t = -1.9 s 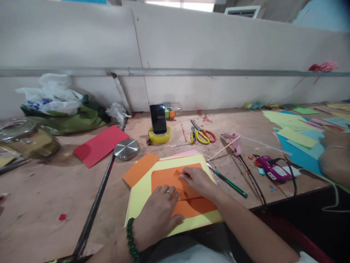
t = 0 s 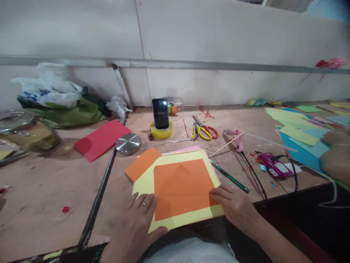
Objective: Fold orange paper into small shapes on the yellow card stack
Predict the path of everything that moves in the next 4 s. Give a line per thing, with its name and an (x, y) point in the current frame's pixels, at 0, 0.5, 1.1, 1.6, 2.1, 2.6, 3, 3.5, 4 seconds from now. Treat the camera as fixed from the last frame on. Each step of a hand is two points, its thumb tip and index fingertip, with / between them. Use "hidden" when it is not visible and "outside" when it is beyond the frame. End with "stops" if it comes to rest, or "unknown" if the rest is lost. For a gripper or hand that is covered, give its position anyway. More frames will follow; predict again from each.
left hand: (165, 224)/(159, 198) (162, 227)/(162, 196) (162, 198)/(160, 186) (167, 196)/(166, 190) (164, 206)/(173, 211) (156, 200)/(168, 199) (163, 186)/(158, 199) (162, 187)/(163, 181) (175, 215)/(178, 192)
right hand: (219, 194)/(209, 199) (198, 200)/(189, 202) (222, 197)/(208, 196) (191, 186)/(191, 174) (200, 195)/(190, 199) (203, 202)/(193, 195) (196, 185)/(197, 167) (196, 180)/(194, 168) (187, 198)/(185, 196)

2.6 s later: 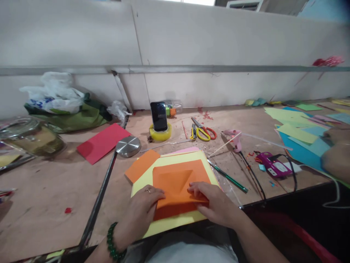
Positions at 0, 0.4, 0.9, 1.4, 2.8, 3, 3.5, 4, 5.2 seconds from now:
creased orange origami paper: (176, 188) (177, 183) (177, 183) (177, 183) (179, 199) (179, 197) (174, 183) stops
left hand: (154, 201)/(167, 200) (161, 186)/(156, 199) (160, 188)/(161, 182) (174, 216)/(177, 193) (162, 206)/(172, 200) (159, 206)/(167, 201) (159, 194)/(157, 204) (158, 201)/(174, 192) (156, 201)/(159, 181)
right hand: (201, 202)/(191, 195) (194, 186)/(194, 168) (193, 181)/(192, 169) (185, 199)/(183, 197) (192, 198)/(187, 199) (197, 195)/(186, 196) (195, 180)/(191, 171) (188, 192)/(183, 189) (204, 182)/(194, 177)

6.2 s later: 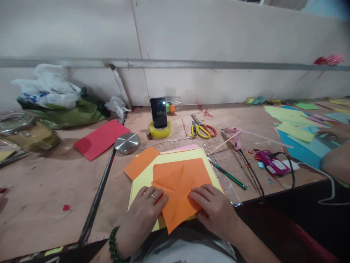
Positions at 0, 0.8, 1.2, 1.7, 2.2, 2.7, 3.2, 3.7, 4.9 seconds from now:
creased orange origami paper: (178, 194) (180, 185) (180, 183) (181, 186) (180, 186) (175, 188) (176, 184) (174, 180) (180, 190)
left hand: (158, 201)/(168, 199) (159, 196)/(171, 185) (171, 206)/(175, 198) (146, 201)/(152, 196) (160, 194)/(162, 176) (161, 205)/(168, 205) (152, 198)/(165, 192) (159, 196)/(168, 181) (168, 209)/(178, 204)
right hand: (202, 203)/(189, 199) (203, 191)/(192, 181) (189, 204)/(185, 202) (216, 200)/(208, 204) (205, 189)/(197, 178) (198, 197)/(187, 200) (203, 197)/(188, 185) (195, 182)/(189, 177) (202, 197)/(192, 193)

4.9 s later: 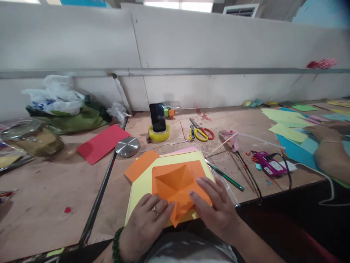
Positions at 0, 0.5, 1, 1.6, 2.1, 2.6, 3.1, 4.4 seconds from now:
creased orange origami paper: (177, 191) (172, 189) (170, 187) stops
left hand: (164, 209)/(175, 205) (170, 216)/(171, 206) (161, 221)/(167, 206) (161, 219)/(167, 209) (160, 219)/(166, 210) (160, 218)/(166, 209) (160, 218)/(167, 209) (171, 225)/(175, 206)
right hand: (198, 198)/(188, 194) (185, 210)/(177, 212) (181, 199)/(184, 202) (180, 198)/(182, 202) (180, 197)/(183, 202) (180, 196)/(183, 202) (180, 196)/(183, 202) (190, 198)/(184, 197)

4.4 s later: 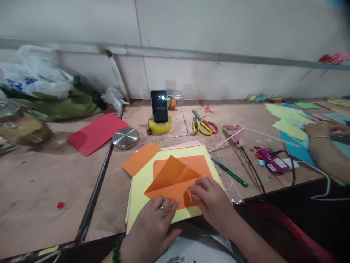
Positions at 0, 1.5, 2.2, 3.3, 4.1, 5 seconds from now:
left hand: (174, 221)/(178, 202) (169, 207)/(177, 203) (165, 211)/(176, 201) (169, 216)/(177, 204) (170, 215)/(179, 207) (174, 218)/(181, 204)
right hand: (194, 194)/(187, 192) (209, 197)/(195, 195) (189, 202)/(183, 207) (181, 182)/(186, 187) (182, 181)/(186, 187) (200, 180)/(193, 171)

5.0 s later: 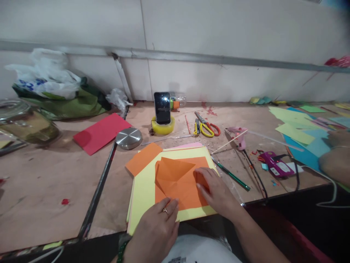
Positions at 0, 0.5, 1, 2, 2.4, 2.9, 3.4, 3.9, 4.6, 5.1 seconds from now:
creased orange origami paper: (175, 180) (176, 182) (176, 182) (183, 176) (179, 180) stops
left hand: (175, 218)/(182, 205) (174, 217)/(182, 207) (172, 219)/(180, 209) (171, 192)/(176, 193) (161, 201)/(173, 193) (165, 214)/(178, 204) (165, 213)/(179, 206) (164, 213)/(180, 201) (164, 213)/(181, 202) (166, 213)/(181, 204)
right hand: (201, 182)/(194, 173) (197, 185)/(193, 171) (193, 185)/(195, 162) (205, 184)/(196, 186) (183, 201)/(182, 207) (189, 191)/(188, 193) (182, 183)/(185, 184) stops

